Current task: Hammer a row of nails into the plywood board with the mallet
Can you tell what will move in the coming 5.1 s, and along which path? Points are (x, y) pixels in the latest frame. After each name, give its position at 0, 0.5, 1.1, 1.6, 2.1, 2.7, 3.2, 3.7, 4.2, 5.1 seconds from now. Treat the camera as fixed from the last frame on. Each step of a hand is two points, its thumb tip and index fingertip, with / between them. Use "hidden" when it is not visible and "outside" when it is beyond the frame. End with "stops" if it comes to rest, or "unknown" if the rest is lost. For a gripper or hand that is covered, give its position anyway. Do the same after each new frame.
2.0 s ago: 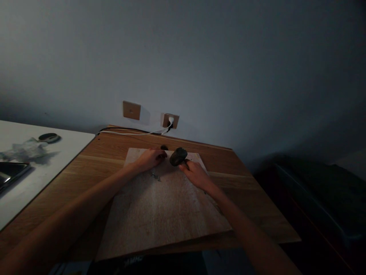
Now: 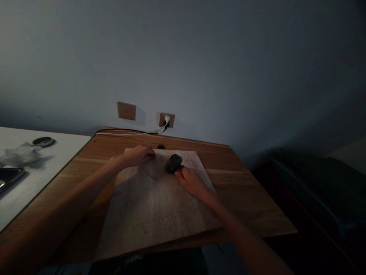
black rubber mallet with pale handle: (175, 166) (175, 166) (174, 163) (162, 151) (174, 163) (178, 166) (178, 166) (161, 152) (157, 151) (157, 152)
small metal nail: hidden hidden hidden hidden (157, 174) (155, 152) (150, 155) (150, 155) hidden hidden
left hand: (149, 157)/(153, 160) (153, 158)/(160, 159) (153, 158)/(158, 153) (154, 159)/(158, 150) (151, 177)/(155, 175) (152, 158)/(156, 157) (148, 158)/(149, 157) (147, 159)/(153, 152) stops
right hand: (177, 173)/(177, 174) (176, 173)/(177, 174) (174, 169)/(174, 171) (163, 159)/(166, 161) (176, 171)/(177, 173) (179, 173)/(180, 176) (179, 173)/(180, 176) (162, 159)/(164, 160) (158, 157)/(161, 158) (158, 158)/(162, 159)

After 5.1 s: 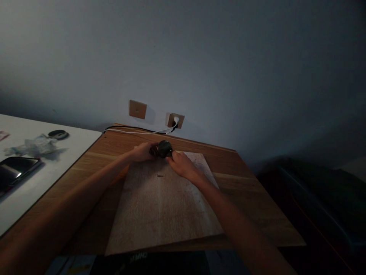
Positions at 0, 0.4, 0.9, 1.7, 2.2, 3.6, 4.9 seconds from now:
black rubber mallet with pale handle: (166, 151) (166, 150) (177, 161) (176, 162) (176, 162) (173, 164) (158, 151)
small metal nail: (160, 176) (160, 176) (159, 175) (152, 155) (153, 154) (153, 155) hidden
left hand: (156, 158)/(162, 149) (155, 158)/(162, 150) (156, 175)/(155, 171) (145, 157)/(149, 158) (147, 156)/(150, 158) (146, 156)/(150, 158) (149, 157)/(156, 153)
right hand: (167, 158)/(170, 159) (167, 158)/(170, 159) (178, 168)/(178, 169) (178, 169)/(179, 172) (177, 169)/(179, 172) (174, 171)/(176, 174) (160, 158)/(163, 160)

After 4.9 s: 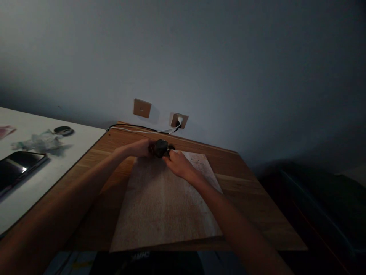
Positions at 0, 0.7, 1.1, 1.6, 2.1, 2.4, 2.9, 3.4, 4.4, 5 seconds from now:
black rubber mallet with pale handle: (162, 150) (162, 150) (162, 150) (200, 199) (193, 196) (187, 200) (182, 196) stops
plywood board: (168, 197) (168, 197) (168, 197) (168, 197) (168, 197) (168, 197) (168, 197) (168, 197) (171, 195) (178, 193)
left hand: (153, 156)/(159, 152) (152, 156)/(160, 153) (152, 156)/(158, 154) (150, 154)/(156, 149) (150, 145)/(150, 143) (150, 145)/(150, 144) (150, 146)/(150, 145) (150, 143)/(150, 138) (153, 144)/(153, 145) (154, 145)/(155, 140)
right hand: (164, 157)/(166, 159) (164, 158)/(166, 159) (164, 158)/(166, 159) (186, 170)/(186, 175) (202, 185)/(204, 187) (200, 192)/(200, 190) (208, 211)/(203, 193) (166, 234)/(165, 198) (159, 240)/(162, 200) (87, 255)/(97, 212)

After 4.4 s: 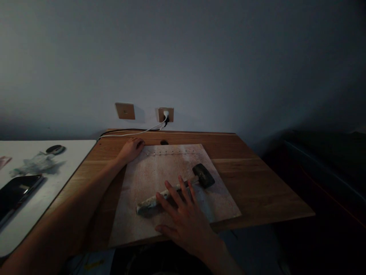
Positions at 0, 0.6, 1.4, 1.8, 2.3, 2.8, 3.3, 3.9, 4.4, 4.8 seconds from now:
plywood board: (172, 189) (177, 186) (181, 183) (188, 181) (197, 180) (210, 177) (224, 177) (240, 176) (243, 176) (244, 177)
left hand: (143, 144)/(143, 145) (145, 145)/(146, 140) (150, 144)/(149, 140) (156, 145)/(154, 140) (167, 144)/(164, 139) (178, 143)/(175, 140) (190, 143)/(186, 141) (205, 142)/(197, 138) (208, 141)/(201, 137) (211, 144)/(206, 142)
right hand: (154, 233)/(153, 196) (85, 259)/(91, 219) (106, 248)/(102, 223) (121, 247)/(117, 223) (142, 238)/(134, 218) (168, 231)/(156, 211) (191, 224)/(178, 204) (212, 220)/(198, 200) (215, 217)/(202, 199) (225, 225)/(216, 205)

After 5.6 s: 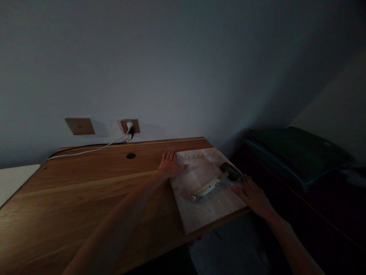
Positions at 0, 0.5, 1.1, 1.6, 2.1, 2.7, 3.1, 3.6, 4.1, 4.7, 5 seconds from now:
plywood board: (208, 184) (209, 184) (206, 184) (201, 189) (188, 198) (160, 210) (148, 215) (125, 224) (131, 238) stops
left hand: (188, 165)/(175, 153) (187, 166)/(174, 154) (183, 165)/(170, 155) (179, 168)/(167, 157) (164, 176)/(155, 162) (133, 199)/(131, 177) (117, 202)/(117, 180) (114, 180)/(110, 168) (114, 187)/(104, 178) (111, 184)/(109, 174) (98, 190)/(100, 182)
right hand: (243, 191)/(234, 182) (242, 190)/(232, 185) (232, 184)/(231, 175) (232, 187)/(226, 182) (220, 197)/(222, 184) (205, 226)/(217, 207) unknown

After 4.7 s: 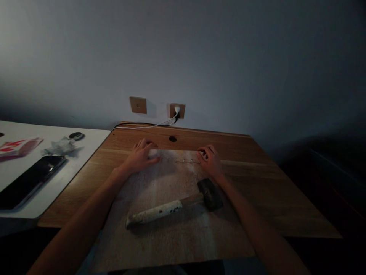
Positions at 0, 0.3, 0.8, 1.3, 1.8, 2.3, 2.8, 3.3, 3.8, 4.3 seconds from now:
left hand: (159, 157)/(156, 148) (149, 159)/(150, 153) (154, 161)/(155, 156) (155, 159)/(155, 157) (155, 158)/(155, 157) (156, 158)/(154, 157) (155, 160)/(155, 158) (156, 154)/(154, 155) (157, 162)/(157, 160) (148, 160)/(148, 158)
right hand: (199, 153)/(198, 152) (197, 155)/(197, 155) (192, 160)/(194, 158) (194, 157)/(193, 157) (192, 160)/(192, 159) (195, 156)/(193, 156) (201, 156)/(197, 156) (203, 156)/(200, 156) (202, 157)/(199, 156) (201, 159)/(203, 159)

